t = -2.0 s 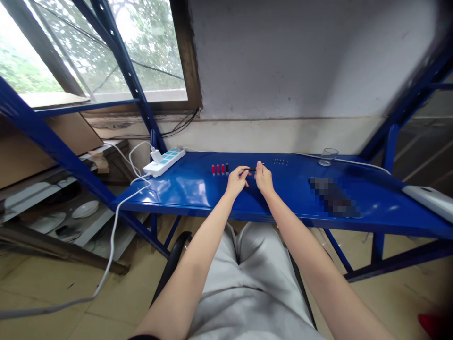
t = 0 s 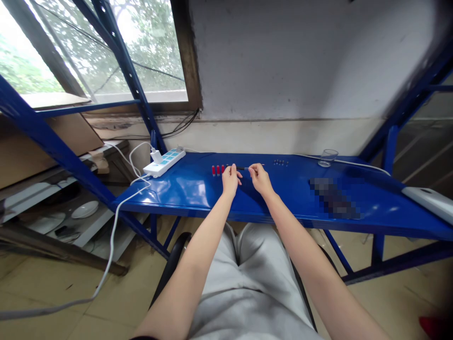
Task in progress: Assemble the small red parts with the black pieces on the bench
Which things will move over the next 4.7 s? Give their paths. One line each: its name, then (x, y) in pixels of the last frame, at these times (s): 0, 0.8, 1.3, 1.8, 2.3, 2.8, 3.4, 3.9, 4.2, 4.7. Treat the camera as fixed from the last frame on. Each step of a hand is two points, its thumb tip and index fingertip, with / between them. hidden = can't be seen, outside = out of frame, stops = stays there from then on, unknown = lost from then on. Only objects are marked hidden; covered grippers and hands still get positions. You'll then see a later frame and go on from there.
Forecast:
black plug sleeve: (240, 168) (236, 169) (246, 173) (247, 175) (256, 164) stops
metal plug core: (246, 169) (251, 164) (243, 166) hidden hidden hidden (259, 162) stops
left hand: (235, 164)/(239, 170) (237, 166)/(235, 166) (244, 169)/(244, 170) (244, 170)/(245, 171) (242, 173)/(246, 172) (241, 174)/(246, 172) (236, 172)/(238, 170) (218, 172)/(215, 169) stops
right hand: (251, 169)/(249, 169) (257, 168)/(253, 167) (247, 173)/(245, 173) (243, 178)/(245, 180) (255, 168)/(256, 168) (253, 167)/(255, 167) (257, 171)/(257, 169) (243, 174)/(241, 171) (229, 178)/(227, 173) (226, 176)/(227, 174)

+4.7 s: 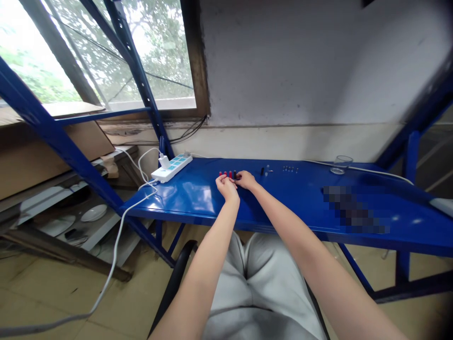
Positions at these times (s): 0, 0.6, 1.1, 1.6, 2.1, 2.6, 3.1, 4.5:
black plug sleeve: (236, 175) (242, 170) (256, 180) stops
left hand: (228, 179)/(225, 176) (231, 177)/(230, 174) (253, 179)/(253, 178) (252, 177)/(253, 179) (252, 176)/(252, 182) (250, 174)/(252, 183) (251, 176)/(253, 175) (249, 174)/(250, 182)
right hand: (233, 182)/(235, 180) (241, 175)/(241, 174) (256, 182)/(256, 180) (265, 172)/(260, 178) (263, 171)/(261, 182) stops

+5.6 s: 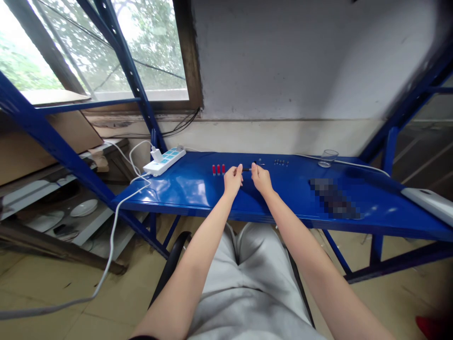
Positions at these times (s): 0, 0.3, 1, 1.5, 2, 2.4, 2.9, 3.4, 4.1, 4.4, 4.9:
black plug sleeve: (245, 170) (242, 171) (236, 170) (242, 170) (244, 173) (243, 174) (256, 167) stops
metal plug core: (250, 170) (248, 170) (248, 162) (241, 166) (246, 169) hidden hidden hidden (259, 167) (260, 164) (262, 163)
left hand: (242, 165)/(243, 174) (238, 164)/(238, 177) (236, 163)/(237, 171) (241, 166)/(243, 170) (241, 167)/(245, 171) (239, 168)/(241, 171) (239, 170)/(241, 170) (238, 172)/(240, 169) (240, 173)/(242, 171) stops
right hand: (253, 165)/(251, 176) (253, 165)/(251, 176) (255, 163)/(252, 170) (242, 172)/(244, 174) (240, 176)/(244, 177) (239, 178)/(241, 179) (256, 170)/(256, 172) (256, 170)/(256, 171) (259, 171)/(259, 170) stops

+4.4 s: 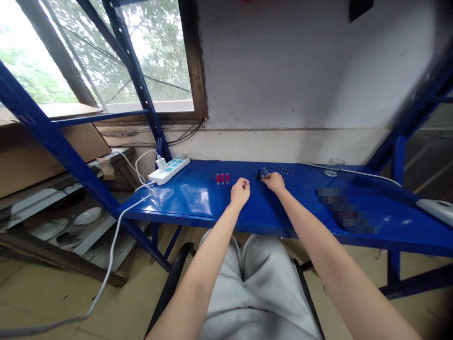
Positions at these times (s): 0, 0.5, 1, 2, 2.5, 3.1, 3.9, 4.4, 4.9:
red plug sleeve: (228, 178) (228, 178) (228, 176) (245, 179) (250, 179) (248, 179) (247, 182) (251, 184) (263, 182)
left hand: (247, 184)/(250, 184) (248, 184)/(251, 185) (236, 179)/(232, 170) (240, 176)/(244, 174) (247, 178)/(249, 176) (243, 177)/(246, 176) (248, 177)/(247, 181) (247, 179)/(249, 182) (241, 180)/(244, 181)
right hand: (262, 180)/(264, 180) (264, 182)/(266, 182) (260, 181)/(258, 178) (256, 182)/(254, 179) (256, 177)/(255, 186) (254, 180)/(252, 180) (250, 183)/(250, 183) (249, 187)/(251, 188) (262, 184)/(263, 186)

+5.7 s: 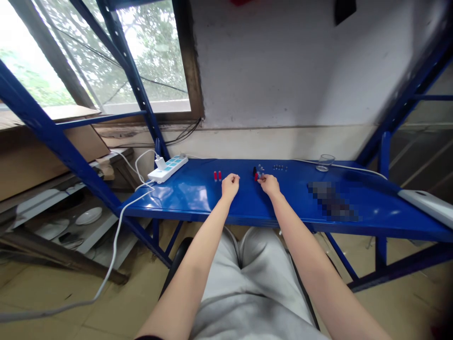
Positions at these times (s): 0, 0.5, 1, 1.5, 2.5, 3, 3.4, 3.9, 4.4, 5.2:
red plug sleeve: (220, 176) (220, 176) (220, 176) (218, 173) (240, 176) (241, 176) (242, 177) (235, 174) (242, 177) (248, 178)
left hand: (238, 177)/(241, 179) (239, 178)/(242, 181) (231, 183)/(228, 171) (222, 178)/(218, 169) (238, 174)/(239, 172) (239, 175)/(241, 174) (238, 175)/(240, 174) (234, 171)/(234, 172) (242, 177)/(241, 176) (240, 176)/(240, 177)
right hand: (259, 180)/(259, 180) (259, 180)/(260, 181) (261, 181)/(262, 180) (265, 174)/(261, 175) (249, 175)/(248, 175) (248, 176)/(247, 177) (247, 178)/(244, 176) (248, 178)/(245, 176) (246, 180)/(244, 178) (247, 183)/(248, 182)

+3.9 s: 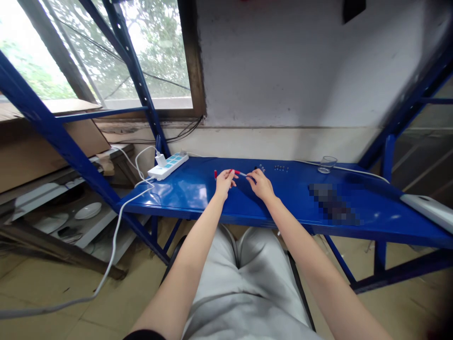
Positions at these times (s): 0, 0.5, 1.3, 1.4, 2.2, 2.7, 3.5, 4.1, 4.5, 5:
red plug sleeve: (236, 173) (242, 177) (248, 178) (254, 178) (257, 178) stops
metal plug core: (243, 175) (243, 173) hidden hidden hidden (262, 179) stops
left hand: (234, 170)/(235, 172) (243, 176)/(242, 176) (241, 176)/(241, 177) (240, 176)/(240, 177) (242, 178)/(243, 179) (242, 178)/(243, 180) (214, 170)/(208, 167) (210, 169)/(208, 170) (218, 171)/(210, 171) (221, 173)/(214, 172)
right hand: (249, 178)/(246, 176) (246, 179)/(244, 178) (248, 182)/(249, 182) (252, 182)/(254, 182) (256, 182)/(258, 182) (261, 183)/(261, 182) (260, 182)/(262, 183) (262, 180)/(266, 179) (270, 179)/(270, 178) (274, 178)/(276, 178)

